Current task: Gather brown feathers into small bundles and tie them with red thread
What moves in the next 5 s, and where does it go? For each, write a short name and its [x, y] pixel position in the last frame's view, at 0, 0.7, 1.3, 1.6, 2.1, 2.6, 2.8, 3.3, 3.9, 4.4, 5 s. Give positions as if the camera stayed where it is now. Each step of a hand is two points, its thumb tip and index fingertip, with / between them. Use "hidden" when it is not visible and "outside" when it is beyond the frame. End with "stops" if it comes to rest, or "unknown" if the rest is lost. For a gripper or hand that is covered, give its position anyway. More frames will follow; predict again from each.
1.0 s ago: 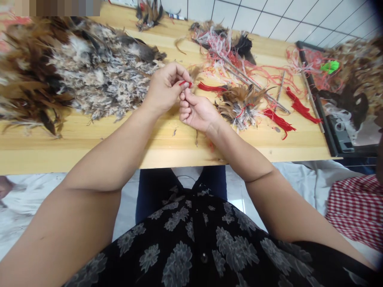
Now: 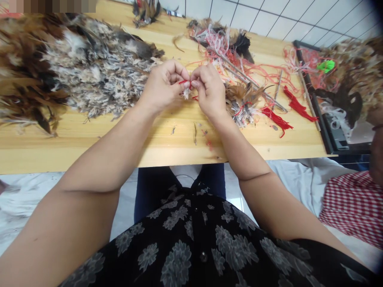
brown feather bundle with red thread: [187, 86] [190, 84] [190, 83] [188, 79] [192, 80] [192, 77] [192, 74] [190, 69] [193, 74] [192, 72] [197, 77]
left hand: [192, 88]/[186, 80] [186, 84]/[179, 83] [186, 84]/[180, 83] [183, 81]/[179, 78] [192, 85]/[183, 84] [192, 85]/[184, 85] [191, 80]/[181, 82] [187, 77]/[179, 77] [193, 87]/[182, 86] [182, 92]/[184, 90] [179, 82]/[175, 79]
right hand: [192, 82]/[188, 86] [195, 83]/[194, 87] [194, 77]/[195, 84] [184, 82]/[190, 71] [179, 90]/[191, 92] [185, 84]/[194, 94] [189, 80]/[196, 90] [182, 73]/[193, 86] [185, 73]/[197, 88] [182, 73]/[192, 90] [193, 80]/[201, 89]

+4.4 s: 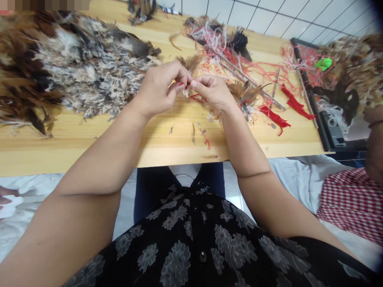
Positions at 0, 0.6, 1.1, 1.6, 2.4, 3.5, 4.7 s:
brown feather bundle with red thread: [189, 70] [195, 76] [188, 82] [185, 63] [194, 71] [249, 98] hidden
left hand: [180, 91]/[182, 89] [177, 81]/[173, 78] [188, 76]/[185, 90] [186, 80]/[174, 77] [183, 86]/[181, 79] [190, 93]/[192, 93] [191, 122]/[194, 121]
right hand: [179, 71]/[190, 89] [191, 78]/[199, 87] [180, 74]/[193, 88] [173, 82]/[185, 86] [186, 87]/[192, 90] [256, 101]/[256, 103] [206, 80]/[205, 75]

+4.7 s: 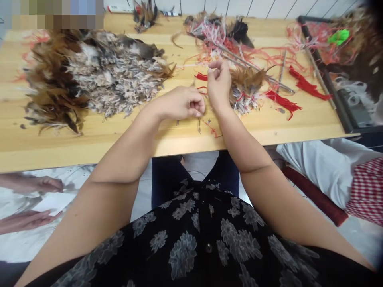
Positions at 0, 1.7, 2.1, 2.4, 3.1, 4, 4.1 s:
small bunch of thin brown feathers: [199, 124] [177, 75] [177, 79] [178, 75] [177, 76] [176, 79] [176, 72]
right hand: [208, 73]/[206, 68] [170, 81]/[180, 96] [169, 81]/[176, 95] [170, 79]/[174, 91] [168, 78]/[172, 86] [162, 79]/[178, 95] [162, 79]/[177, 95]

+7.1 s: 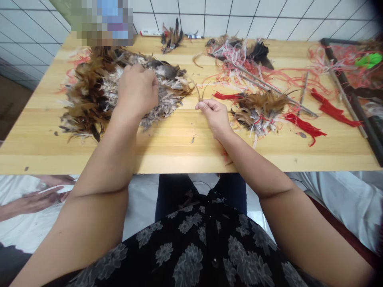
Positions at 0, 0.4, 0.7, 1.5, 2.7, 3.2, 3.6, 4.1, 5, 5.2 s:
small bunch of thin brown feathers: [200, 93] [201, 93] [201, 92] [203, 94] [199, 96] [202, 94] [197, 97] [199, 97] [200, 105] [200, 101]
gray-brown feather: hidden hidden [151, 64] hidden [184, 94] [184, 101] [191, 102] [186, 104] stops
left hand: [156, 86]/[158, 87] [146, 83]/[147, 85] [144, 72]/[144, 74] [147, 85]/[148, 74] [185, 98]/[178, 95] [186, 102]/[179, 99] [199, 105]/[187, 106] [188, 105]/[182, 98] [195, 109]/[186, 96] [191, 107]/[184, 91]
right hand: [193, 97]/[194, 110] [194, 95]/[194, 109] [194, 94]/[195, 109] [195, 97]/[195, 110] [192, 100]/[192, 110] [192, 99]/[193, 107] [185, 103]/[193, 109] [187, 106]/[193, 113] [184, 109]/[195, 117] [190, 102]/[196, 114]

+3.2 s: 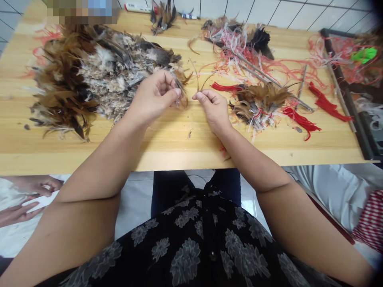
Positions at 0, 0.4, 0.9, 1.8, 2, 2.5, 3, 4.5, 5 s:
small bunch of thin brown feathers: [199, 84] [194, 87] [196, 88] [197, 96] [197, 92] [201, 87] [197, 87] [195, 99] [195, 96]
gray-brown feather: [181, 91] [188, 92] [182, 94] [185, 94] [184, 94] [174, 111] stops
left hand: [182, 92]/[173, 89] [196, 97]/[182, 97] [185, 96]/[177, 87] [192, 100]/[182, 85] [188, 98]/[179, 80] [172, 94]/[180, 91] [179, 85]/[172, 86] [195, 105]/[188, 103] [192, 104]/[191, 104]
right hand: [189, 89]/[189, 98] [181, 94]/[189, 100] [183, 97]/[190, 105] [179, 101]/[191, 110] [186, 92]/[193, 107] [192, 86]/[196, 104] [187, 91]/[192, 106] [174, 107]/[187, 114] [177, 105]/[188, 113]

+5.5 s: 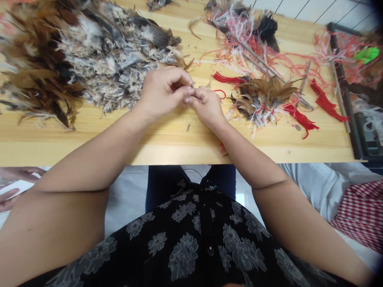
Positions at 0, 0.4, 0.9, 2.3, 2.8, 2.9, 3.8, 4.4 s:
small bunch of thin brown feathers: [194, 88] [182, 90] [185, 86] [184, 78] [208, 70] [209, 69] [198, 77] [184, 74]
left hand: [197, 89]/[189, 91] [185, 89]/[173, 85] [169, 54]/[151, 59] [191, 93]/[177, 87] [178, 99]/[178, 93] [181, 98]/[177, 94] [200, 86]/[183, 84] [196, 88]/[177, 86]
right hand: [176, 95]/[186, 105] [176, 88]/[181, 92] [183, 83]/[184, 96] [177, 88]/[179, 98] [188, 68]/[192, 93] [189, 68]/[192, 92] [179, 85]/[182, 99] [177, 84]/[183, 97]

